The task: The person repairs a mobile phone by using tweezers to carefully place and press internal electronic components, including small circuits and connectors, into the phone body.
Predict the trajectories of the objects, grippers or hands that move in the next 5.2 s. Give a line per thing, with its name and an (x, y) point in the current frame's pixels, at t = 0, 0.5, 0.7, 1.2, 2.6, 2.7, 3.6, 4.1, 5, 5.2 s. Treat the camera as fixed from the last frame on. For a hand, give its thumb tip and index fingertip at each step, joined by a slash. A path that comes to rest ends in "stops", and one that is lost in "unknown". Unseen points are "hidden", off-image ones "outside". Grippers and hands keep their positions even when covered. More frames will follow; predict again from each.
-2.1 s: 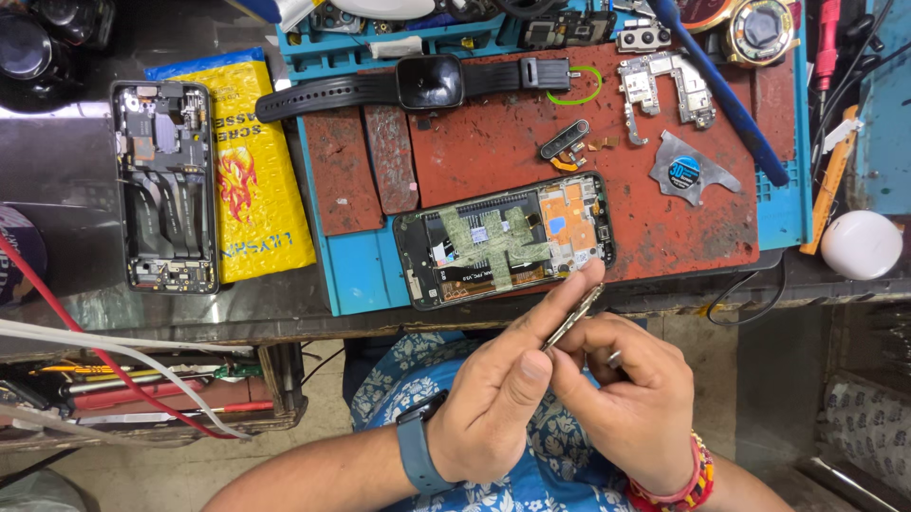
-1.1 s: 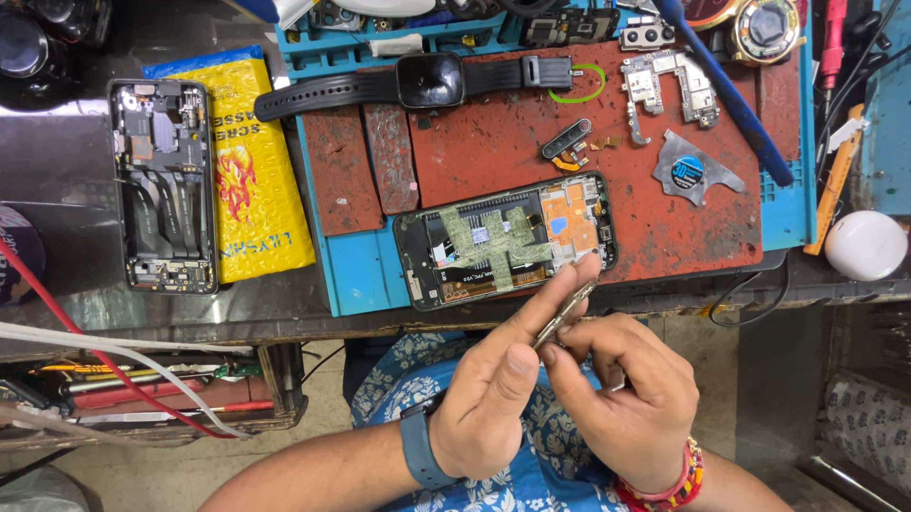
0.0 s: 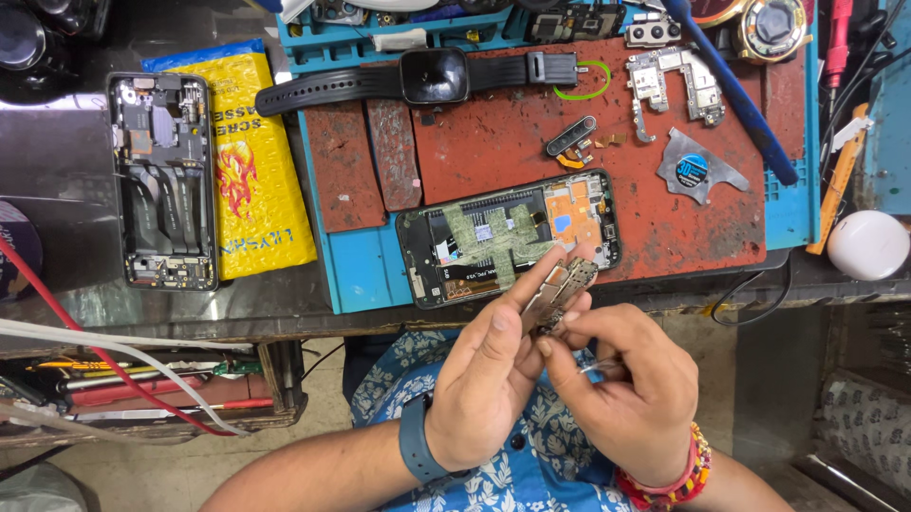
phone motherboard: (559, 296) (532, 292) (529, 295) (538, 314) (540, 357) (546, 361) (699, 250) (668, 242) (619, 259) (619, 259)
metal tweezers: (598, 366) (654, 228) (677, 171) hidden (617, 471) (625, 470) (757, 356) (693, 348) (572, 164) (567, 162)
open phone body with green tape and copper plate: (508, 238) (508, 238) (508, 238) (508, 238) (508, 238) (508, 238) (507, 242) (490, 245) (477, 256) (477, 256)
tiny camera component with connector: (552, 326) (571, 251) (579, 222) (598, 146) stops
left hand: (503, 309)/(557, 252) (474, 298)/(538, 246) (477, 298)/(536, 246) (482, 297)/(557, 275) (503, 297)/(550, 222) (505, 300)/(548, 222) (509, 317)/(474, 175) (476, 319)/(462, 178) (465, 328)/(428, 202) (465, 329)/(428, 203)
right hand: (549, 343)/(571, 322) (612, 305)/(630, 299) (629, 196)/(645, 185) (632, 254)/(642, 237) (577, 381)/(582, 376) (581, 382)/(592, 384) (722, 289)/(743, 283) (667, 292)/(687, 276) (590, 170)/(560, 120) (588, 169)/(556, 130)

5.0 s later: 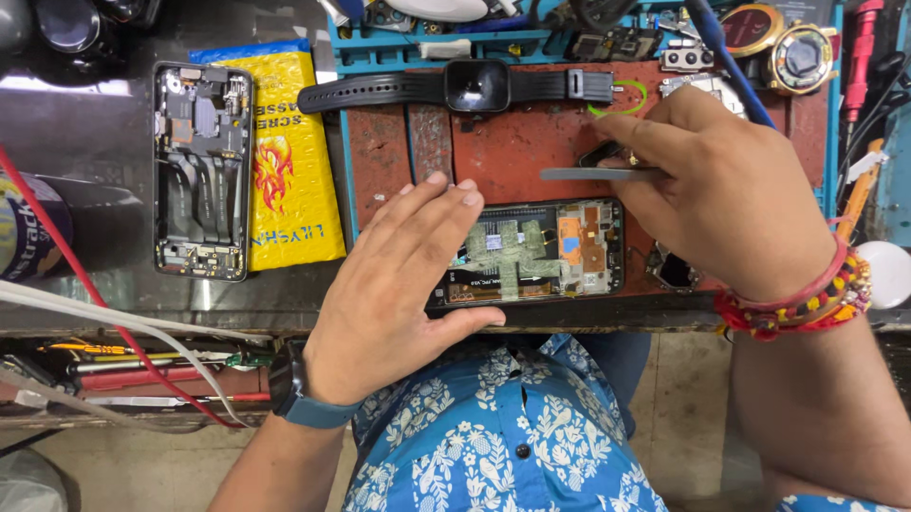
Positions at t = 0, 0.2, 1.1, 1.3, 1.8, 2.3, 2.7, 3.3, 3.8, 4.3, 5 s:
metal tweezers: (609, 174) (605, 171) (597, 287) (714, 180) (686, 172) (667, 174) (690, 169) (679, 184) (673, 192) (609, 312) (493, 341)
camera module with orange flex cable: (605, 156) (604, 160) (491, 246) stops
left hand: (494, 325)/(476, 199) (494, 326)/(475, 199) (495, 327)/(460, 186) (498, 328)/(462, 187) (497, 329)/(463, 186) (492, 290)/(477, 214) (483, 274)/(478, 235) (482, 273)/(475, 232) (484, 271)/(475, 210) (485, 281)/(480, 230) (478, 298)/(478, 271)
right hand: (625, 180)/(602, 130) (624, 179)/(596, 139) (579, 262)/(589, 224) (667, 174)/(685, 138) (663, 177)/(673, 148) (648, 181)/(649, 148) (663, 163)/(679, 138) (658, 193)/(667, 160) (662, 195)/(666, 175) (588, 267)/(596, 249) (489, 280)/(490, 255)

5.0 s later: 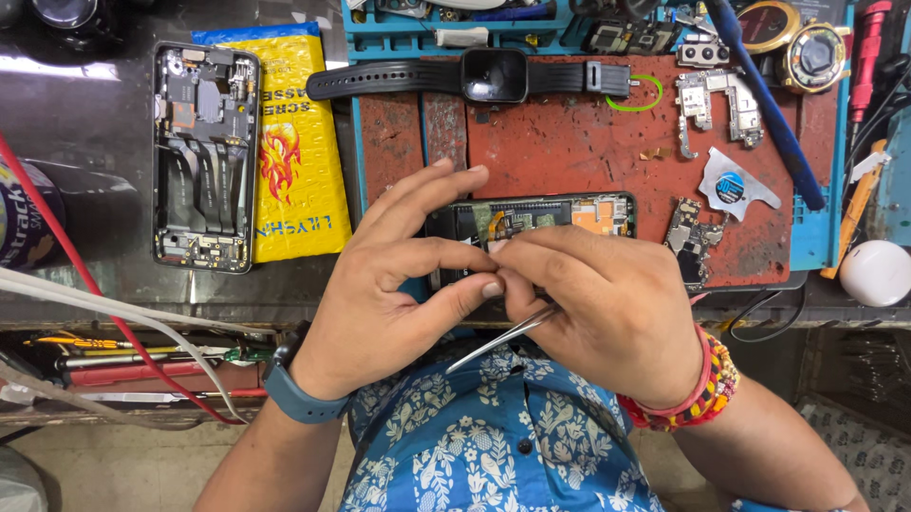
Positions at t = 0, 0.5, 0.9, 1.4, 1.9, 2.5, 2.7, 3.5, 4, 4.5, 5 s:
metal tweezers: (505, 337) (511, 333) (558, 297) (577, 250) (537, 223) (572, 200) (725, 151) (679, 148) (670, 312) (678, 269) (671, 242)
camera module with orange flex cable: (501, 245) (501, 245) (509, 241) (505, 244) (506, 242) (506, 242) (507, 241) (516, 242) (524, 241) (512, 246) (513, 235)
tiny camera component with connector: hidden (500, 266) (532, 237) (541, 227) hidden hidden hidden hidden hidden hidden hidden
left hand: (488, 293)/(488, 266) (490, 285)/(491, 253) (490, 279)/(489, 244) (491, 276)/(491, 237) (490, 272)/(489, 238) (490, 270)/(489, 236) (491, 269)/(488, 236) (494, 254)/(500, 223) (522, 256)/(524, 226) (510, 272)/(519, 221) (509, 271)/(519, 240)
right hand: (501, 275)/(504, 250) (507, 271)/(509, 243) (546, 247)/(544, 222) (585, 254)/(563, 220) (555, 244)/(539, 217) (558, 224)/(561, 193) (678, 178)/(675, 162) (657, 161)/(671, 136) (672, 227)/(674, 219) (669, 206)/(678, 202) (647, 207)/(665, 195)

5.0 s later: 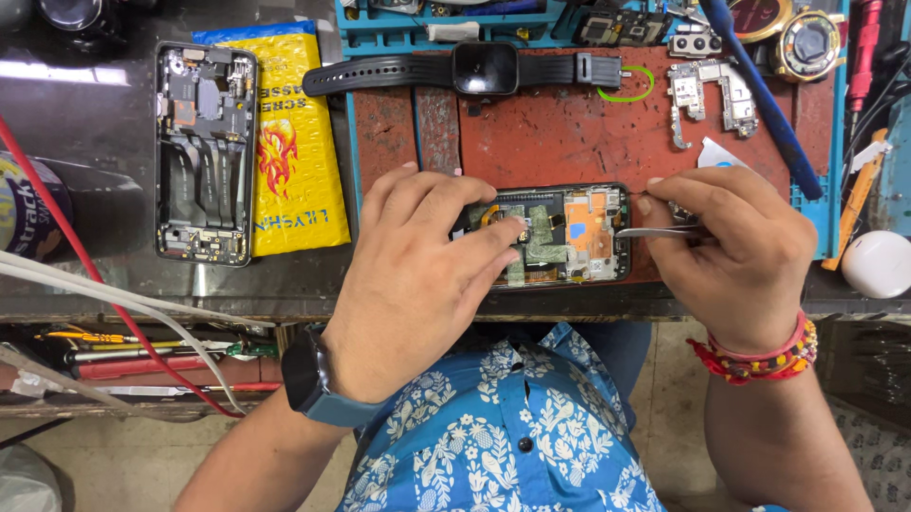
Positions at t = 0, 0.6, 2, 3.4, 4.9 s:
metal tweezers: (666, 232) (672, 213) (628, 268) (614, 204) (552, 322)
camera module with orange flex cable: (505, 225) (508, 223) (549, 208) hidden (531, 258)
left hand: (503, 261)/(513, 230) (505, 260)/(528, 233) (531, 212)/(542, 193) (522, 262)/(535, 221) (516, 274)/(524, 245)
right hand: (643, 196)/(660, 184) (652, 189)/(666, 174) (582, 229)/(601, 200) (609, 209)/(606, 177) (533, 263)/(545, 250)

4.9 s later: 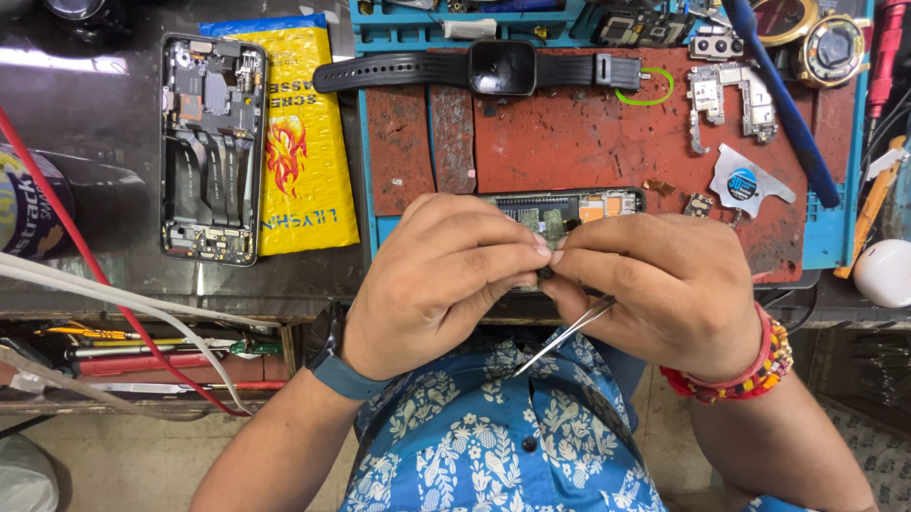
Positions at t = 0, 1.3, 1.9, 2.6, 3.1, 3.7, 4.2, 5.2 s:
metal tweezers: (567, 333) (585, 343) (593, 372) (587, 382) (574, 380) (634, 328) (546, 161) (613, 176)
camera module with orange flex cable: (547, 267) (549, 282) (548, 278) (533, 279) (548, 277) (596, 235) (544, 88) (522, 67)
left hand: (530, 284)/(541, 255) (540, 303)/(547, 266) (524, 303)/(542, 286) (528, 306)/(547, 297) (530, 303)/(548, 284) (529, 272)/(531, 243) (524, 266)/(529, 240) (520, 265)/(531, 245)
right hand: (547, 272)/(561, 259) (553, 277)/(565, 265) (543, 295)/(573, 277) (553, 299)/(567, 292) (553, 295)/(563, 286) (608, 249)/(640, 244) (574, 111)/(576, 104) (613, 138)/(620, 118)

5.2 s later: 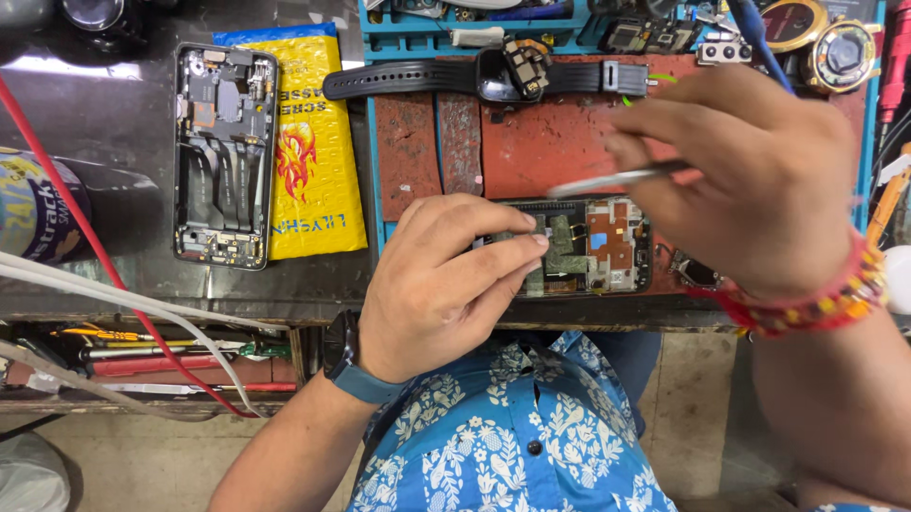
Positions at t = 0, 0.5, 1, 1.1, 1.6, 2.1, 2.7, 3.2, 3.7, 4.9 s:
metal tweezers: (621, 178) (727, 263) (816, 334) (817, 365) (682, 348) (675, 341) (668, 340) (665, 337) (662, 332) (670, 335)
left hand: (527, 266)/(538, 246) (537, 271)/(544, 250) (562, 303)/(558, 257) stops
right hand: (621, 140)/(628, 119) (823, 290)/(811, 284) (842, 349)/(810, 342) (783, 342)/(776, 343) (621, 299)/(648, 307) (616, 294)/(638, 296) (614, 296)/(636, 297) (613, 291)/(632, 292) stops

